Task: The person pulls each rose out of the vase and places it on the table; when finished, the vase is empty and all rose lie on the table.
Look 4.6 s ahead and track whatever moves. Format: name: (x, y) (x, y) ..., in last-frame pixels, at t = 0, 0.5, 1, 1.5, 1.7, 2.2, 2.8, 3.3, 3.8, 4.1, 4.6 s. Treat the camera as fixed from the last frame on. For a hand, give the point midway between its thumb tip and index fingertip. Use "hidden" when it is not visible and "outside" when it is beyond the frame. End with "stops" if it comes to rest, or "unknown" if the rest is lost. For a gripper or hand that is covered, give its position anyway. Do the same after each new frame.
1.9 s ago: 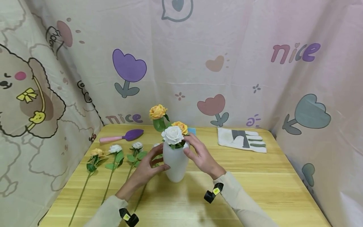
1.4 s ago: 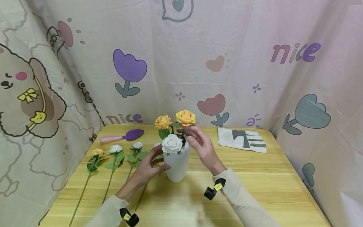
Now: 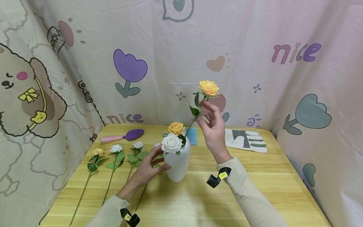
yellow rose: (209, 89) (226, 75) (254, 65) (226, 104) (219, 117) (205, 138) (199, 150) (197, 153) stops
right hand: (196, 109) (207, 96) (233, 89) (219, 125) (213, 136) (202, 155) (194, 165) (193, 168) (196, 162) (198, 152) (191, 146)

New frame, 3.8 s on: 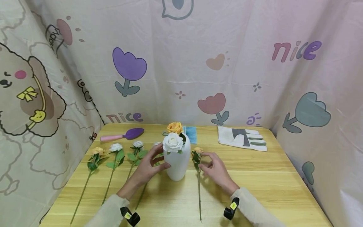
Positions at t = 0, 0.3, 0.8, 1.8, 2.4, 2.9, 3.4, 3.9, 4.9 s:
white rose: (173, 143) (173, 143) (173, 143) (169, 140) (179, 126) (197, 106) (212, 97) (224, 93) (269, 83)
right hand: (196, 161) (198, 151) (191, 145) (168, 158) (176, 144) (187, 124) (196, 116) (205, 111) (244, 100)

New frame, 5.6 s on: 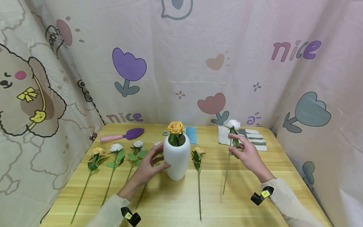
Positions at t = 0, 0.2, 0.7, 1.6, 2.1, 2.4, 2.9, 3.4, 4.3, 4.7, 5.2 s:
white rose: (233, 125) (226, 136) (217, 150) (217, 152) stops
yellow rose: (176, 128) (176, 128) (176, 128) (176, 128) (176, 128) (176, 128) (176, 128) (176, 127) (190, 104) (192, 100) (198, 94)
right hand: (226, 142) (221, 150) (214, 165) (216, 166) (217, 159) (212, 148) (185, 143) (171, 142) (177, 122) (179, 123) (182, 117)

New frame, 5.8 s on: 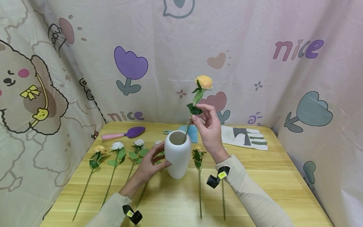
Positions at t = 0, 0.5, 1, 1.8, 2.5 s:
yellow rose: (204, 83) (238, 66) (260, 73) (262, 117) (255, 144)
right hand: (191, 111) (215, 93) (240, 98) (253, 137) (250, 161)

